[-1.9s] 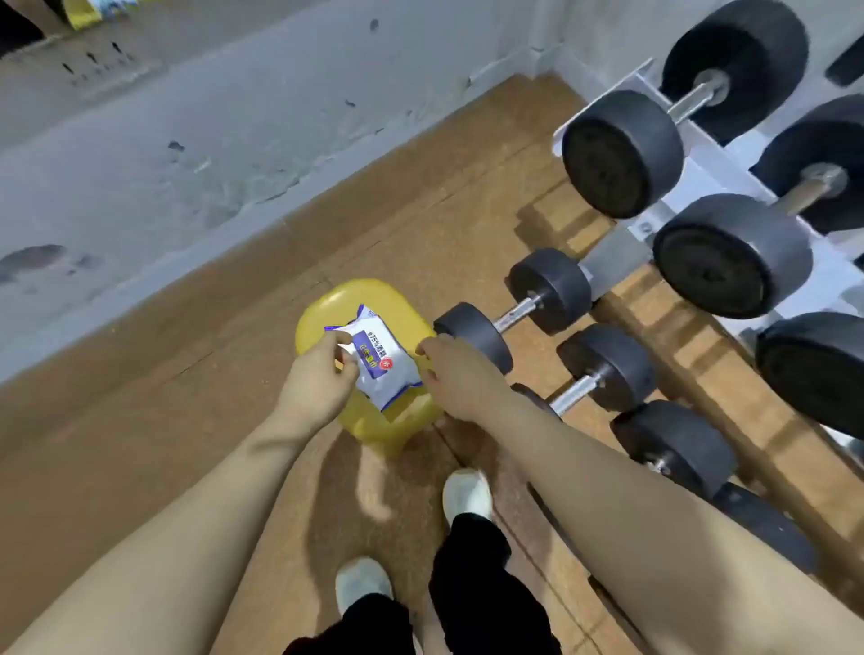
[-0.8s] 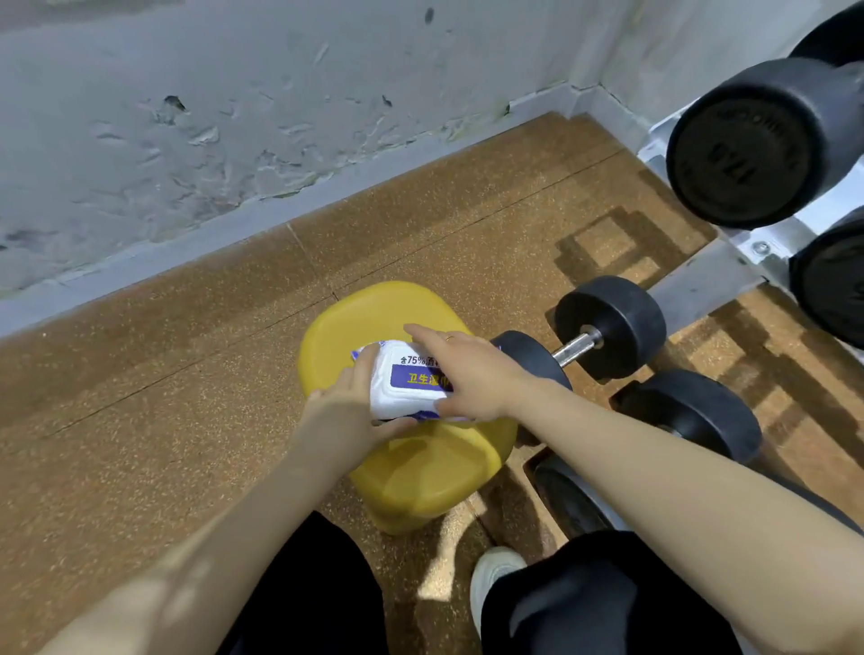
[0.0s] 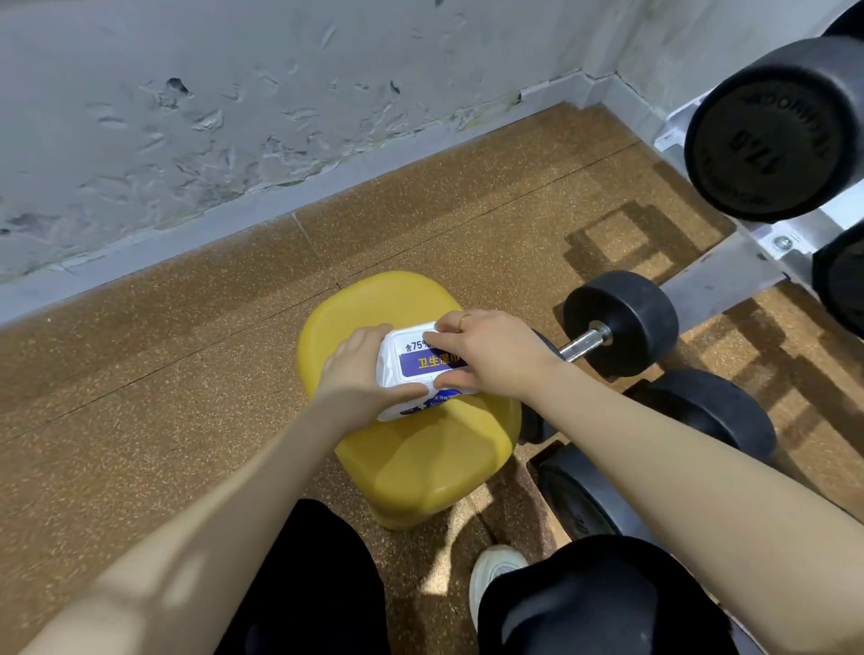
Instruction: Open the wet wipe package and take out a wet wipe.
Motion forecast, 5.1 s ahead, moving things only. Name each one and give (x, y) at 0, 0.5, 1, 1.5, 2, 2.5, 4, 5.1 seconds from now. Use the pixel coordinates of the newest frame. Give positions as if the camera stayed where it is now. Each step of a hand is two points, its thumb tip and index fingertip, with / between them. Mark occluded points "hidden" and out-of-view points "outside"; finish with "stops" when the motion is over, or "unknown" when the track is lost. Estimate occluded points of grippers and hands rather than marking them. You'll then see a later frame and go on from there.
white and blue wet wipe package: (417, 367) (434, 368) (433, 365) (429, 364) (419, 367) (418, 366) (432, 366) (441, 361)
left hand: (432, 389)/(395, 322) (427, 387)/(399, 329) (425, 389)/(400, 328) (425, 387)/(404, 323) (426, 386)/(406, 325) (425, 389)/(403, 327) (427, 337)/(423, 342) (438, 365)/(440, 351)
right hand: (431, 376)/(421, 328) (432, 318)/(438, 318) (440, 305)/(443, 310) (436, 373)/(429, 349) (416, 368)/(407, 342) (420, 348)/(407, 328) (445, 348)/(448, 344) (493, 332)/(474, 329)

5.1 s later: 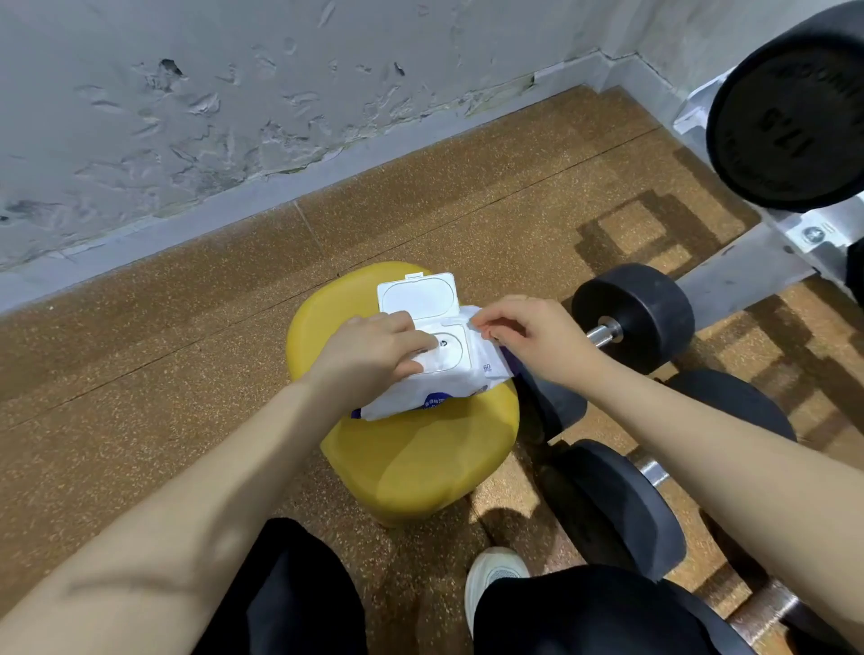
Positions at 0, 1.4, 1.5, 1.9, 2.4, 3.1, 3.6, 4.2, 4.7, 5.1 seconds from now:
white and blue wet wipe package: (435, 358) (458, 362) (456, 362) (443, 361) (444, 367) (427, 365) (413, 364) (419, 363) (430, 369) (430, 368)
left hand: (431, 363)/(435, 347) (447, 337)/(448, 333) (446, 332)/(445, 336) (437, 347)/(450, 342) (448, 347)/(439, 351) (410, 367)/(408, 354) (417, 371)/(399, 344) (411, 390)/(414, 329) (406, 381)/(428, 325) (406, 367)/(426, 322)
right hand: (491, 328)/(471, 324) (483, 341)/(472, 334) (487, 341)/(472, 335) (493, 335)/(473, 334) (498, 332)/(470, 332) (448, 363)/(444, 355) (424, 365)/(394, 365) (440, 367)/(429, 363) (423, 349)/(411, 356) (430, 352)/(428, 365)

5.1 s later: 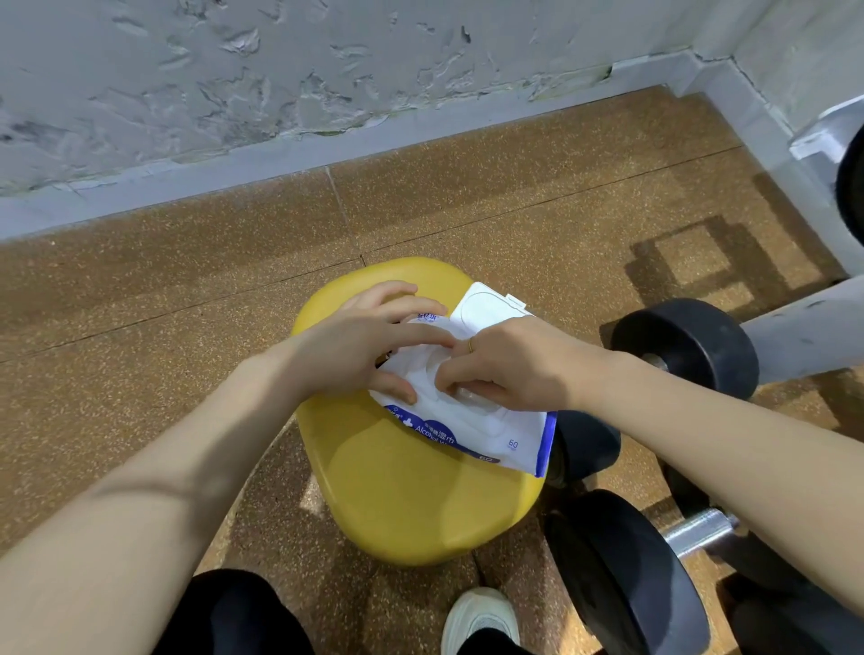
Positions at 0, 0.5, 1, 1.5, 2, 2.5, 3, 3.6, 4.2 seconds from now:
white and blue wet wipe package: (454, 398) (452, 389) (466, 392) (468, 392) (471, 395) (471, 421) (493, 427) (478, 430) (448, 444)
left hand: (426, 393)/(456, 340) (435, 376)/(449, 336) (434, 367)/(446, 330) (435, 371)/(449, 335) (436, 378)/(441, 347) (460, 459)/(428, 397) (477, 485)/(504, 401) (470, 373)/(467, 387) (452, 379)/(459, 396)
right hand: (458, 380)/(451, 392) (466, 414)/(463, 375) (486, 379)/(491, 346) (483, 387)/(461, 334) (485, 374)/(484, 348) (490, 377)/(496, 370) (546, 381)/(527, 369) (537, 372)/(522, 365) (491, 390)/(492, 360)

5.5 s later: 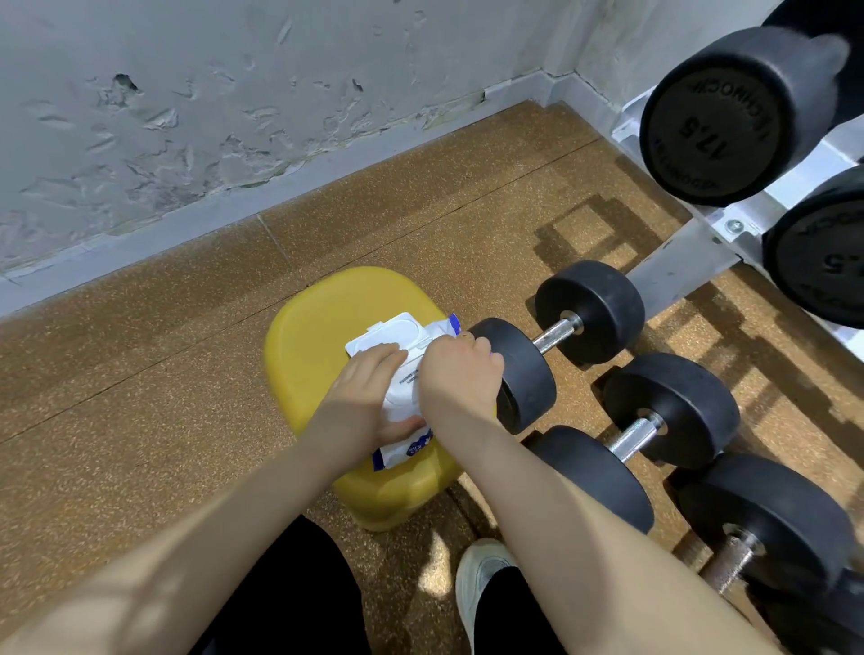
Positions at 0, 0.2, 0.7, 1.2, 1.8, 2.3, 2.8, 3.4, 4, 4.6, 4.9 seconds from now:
white and blue wet wipe package: (404, 384) (402, 378) (406, 377) (408, 380) (410, 378) (428, 358) (402, 383) (409, 396) (408, 381) stops
left hand: (431, 410)/(406, 358) (423, 416)/(394, 367) (423, 414)/(398, 362) (428, 418)/(396, 372) (424, 415)/(395, 362) (411, 386)/(396, 347) (423, 404)/(398, 353) (408, 373)/(404, 365) (392, 370)/(392, 366) (368, 353)/(383, 337) (406, 370)/(390, 373)
right hand: (448, 356)/(441, 350) (436, 374)/(433, 381) (441, 377)/(425, 385) (451, 372)/(439, 379) (439, 366)/(438, 359) (381, 444)/(396, 400) (408, 343)/(402, 358) (414, 362)/(416, 367) (440, 365)/(449, 380) (427, 366)/(436, 364) (452, 382)/(446, 376)

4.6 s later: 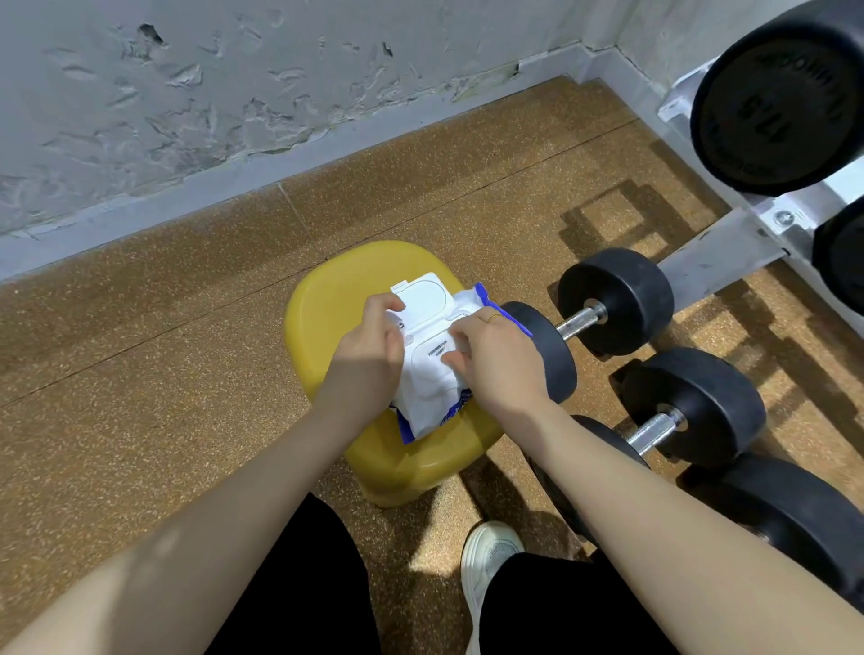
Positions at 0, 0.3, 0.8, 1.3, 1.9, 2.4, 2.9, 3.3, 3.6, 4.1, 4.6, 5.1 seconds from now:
white and blue wet wipe package: (429, 361) (432, 364) (442, 358) (452, 352) (449, 353) (443, 360) (465, 364) (470, 358) (471, 358) (474, 361) (491, 360) (501, 361)
white wet wipe: hidden hidden hidden hidden hidden hidden hidden hidden (460, 337) (452, 328) (460, 320) (483, 287)
left hand: (392, 330)/(408, 314) (431, 349)/(413, 352) (436, 350)/(420, 341) (420, 339)/(409, 355) (412, 336)/(408, 345) (440, 365)/(421, 344) (445, 361)/(443, 343) (463, 363)/(434, 351) (449, 354)/(429, 336) (446, 347)/(431, 335) (457, 338)/(437, 330) (452, 341)/(429, 341)
right hand: (451, 347)/(460, 345) (474, 364)/(469, 358) (449, 347)/(446, 340) (443, 325)/(445, 328) (447, 340)/(450, 354) (446, 346)/(457, 356) (470, 341)/(459, 340) (464, 335)/(468, 341) (474, 331)/(475, 335) (461, 319)/(464, 323) (463, 323)/(475, 331) (507, 239)/(493, 240)

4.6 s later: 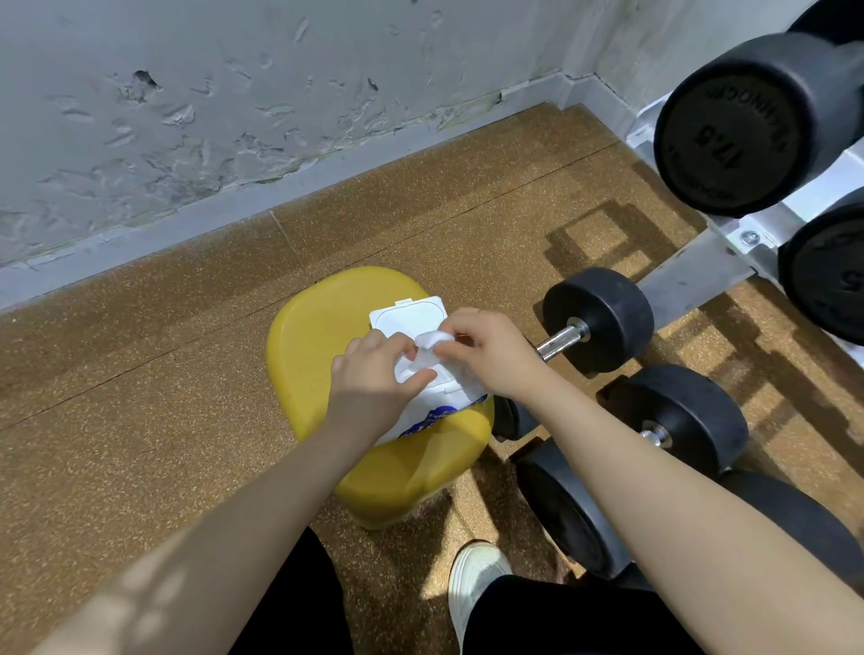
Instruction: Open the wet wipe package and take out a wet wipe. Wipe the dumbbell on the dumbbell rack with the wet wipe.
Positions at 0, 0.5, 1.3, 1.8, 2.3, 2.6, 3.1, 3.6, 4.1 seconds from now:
white and blue wet wipe package: (435, 386) (444, 388) (452, 392) (451, 400) (449, 395) (456, 413) (459, 390) hidden hidden
white wet wipe: (432, 343) (447, 313) (468, 340) (483, 340) (543, 329) (502, 339) (526, 322) (704, 258) hidden
left hand: (430, 360)/(412, 353) (425, 363)/(402, 364) (405, 363)/(396, 371) (399, 350)/(403, 358) (389, 350)/(391, 358) (473, 369)/(453, 315) (412, 341)/(408, 320) (543, 225)/(566, 213) unknown
right hand: (434, 346)/(447, 354) (468, 267)/(454, 268) (517, 334)/(488, 299) (517, 307)/(502, 311) (595, 295)/(578, 298) (520, 301)/(500, 309) (540, 292)/(519, 297) (741, 213)/(704, 211) unknown

